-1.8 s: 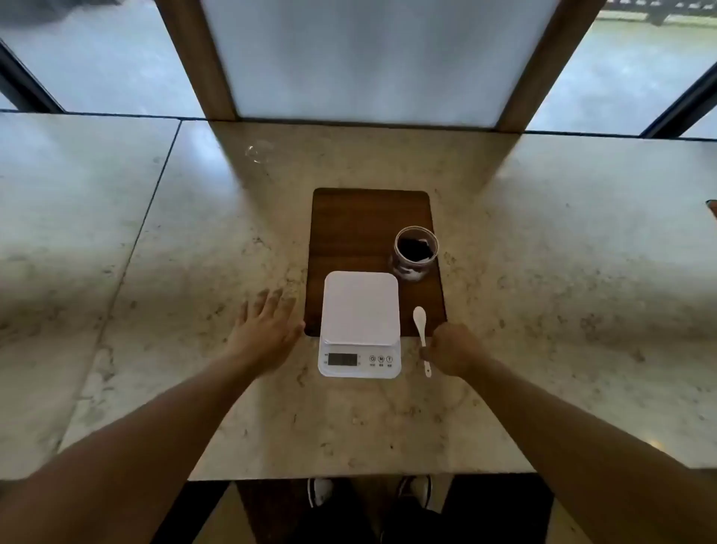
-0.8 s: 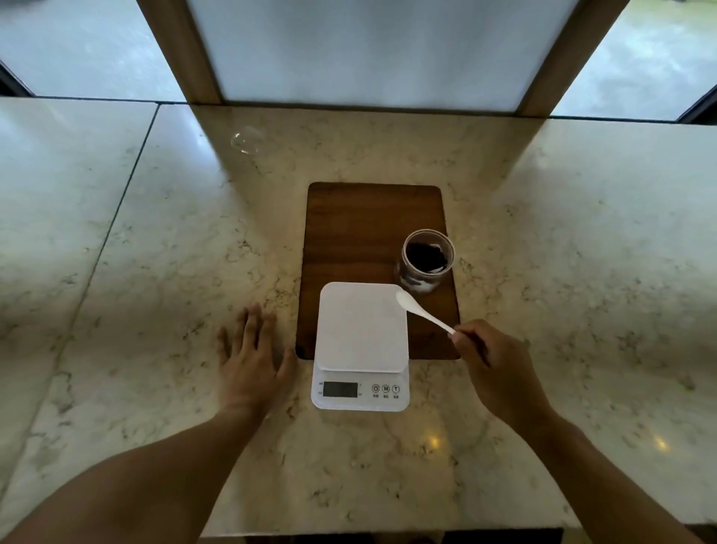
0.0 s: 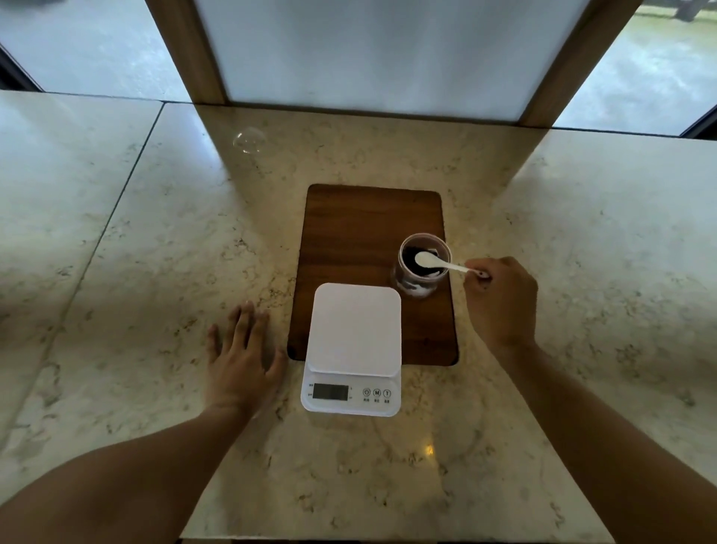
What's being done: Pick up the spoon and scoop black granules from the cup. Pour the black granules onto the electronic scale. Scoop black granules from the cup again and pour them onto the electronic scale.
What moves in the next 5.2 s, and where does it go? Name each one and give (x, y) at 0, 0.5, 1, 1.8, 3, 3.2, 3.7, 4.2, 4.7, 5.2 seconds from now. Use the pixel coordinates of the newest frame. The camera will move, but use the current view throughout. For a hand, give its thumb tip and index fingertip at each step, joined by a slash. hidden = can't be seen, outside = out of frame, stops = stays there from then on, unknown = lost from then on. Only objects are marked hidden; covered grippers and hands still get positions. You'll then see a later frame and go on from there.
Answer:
small white plastic spoon: (449, 266) (445, 259) (436, 271) (436, 272) (391, 336) (393, 332) (454, 264) (446, 261) (437, 266) (438, 270)
spoonful of black granules: hidden hidden hidden (413, 259) (362, 322) (362, 325) (358, 336) stops
right hand: (473, 271)/(469, 262) (467, 261)/(471, 261) (450, 270)/(455, 273) (450, 278)/(455, 290) (407, 341)/(405, 354) (411, 341)/(406, 344) (473, 274)/(472, 283) (454, 262)/(457, 268) (452, 263)/(450, 275) (450, 269)/(456, 289)

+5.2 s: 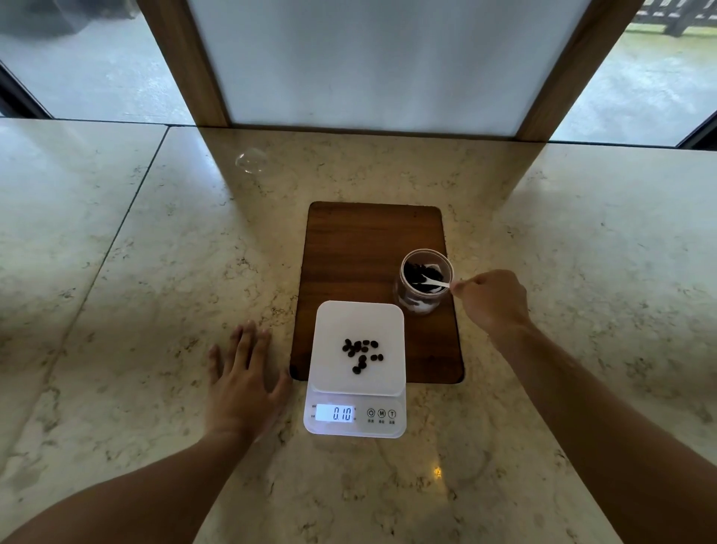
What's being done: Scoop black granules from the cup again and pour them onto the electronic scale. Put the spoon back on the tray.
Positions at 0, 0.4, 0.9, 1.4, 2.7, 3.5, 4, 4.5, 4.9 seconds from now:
small white plastic spoon: (440, 284) (440, 285) (444, 284) (453, 282) (396, 329) (431, 302) (453, 363) (437, 373) (434, 367)
spoonful of black granules: (416, 274) (415, 272) (418, 270) (425, 269) (360, 340) stops
right hand: (453, 283)/(459, 303) (454, 288)/(468, 308) (459, 288)/(463, 305) (468, 284)/(467, 294) (419, 334)/(415, 331) (457, 310)/(453, 318) (469, 385)/(463, 382) (439, 391)/(441, 399) (430, 382)/(448, 373)

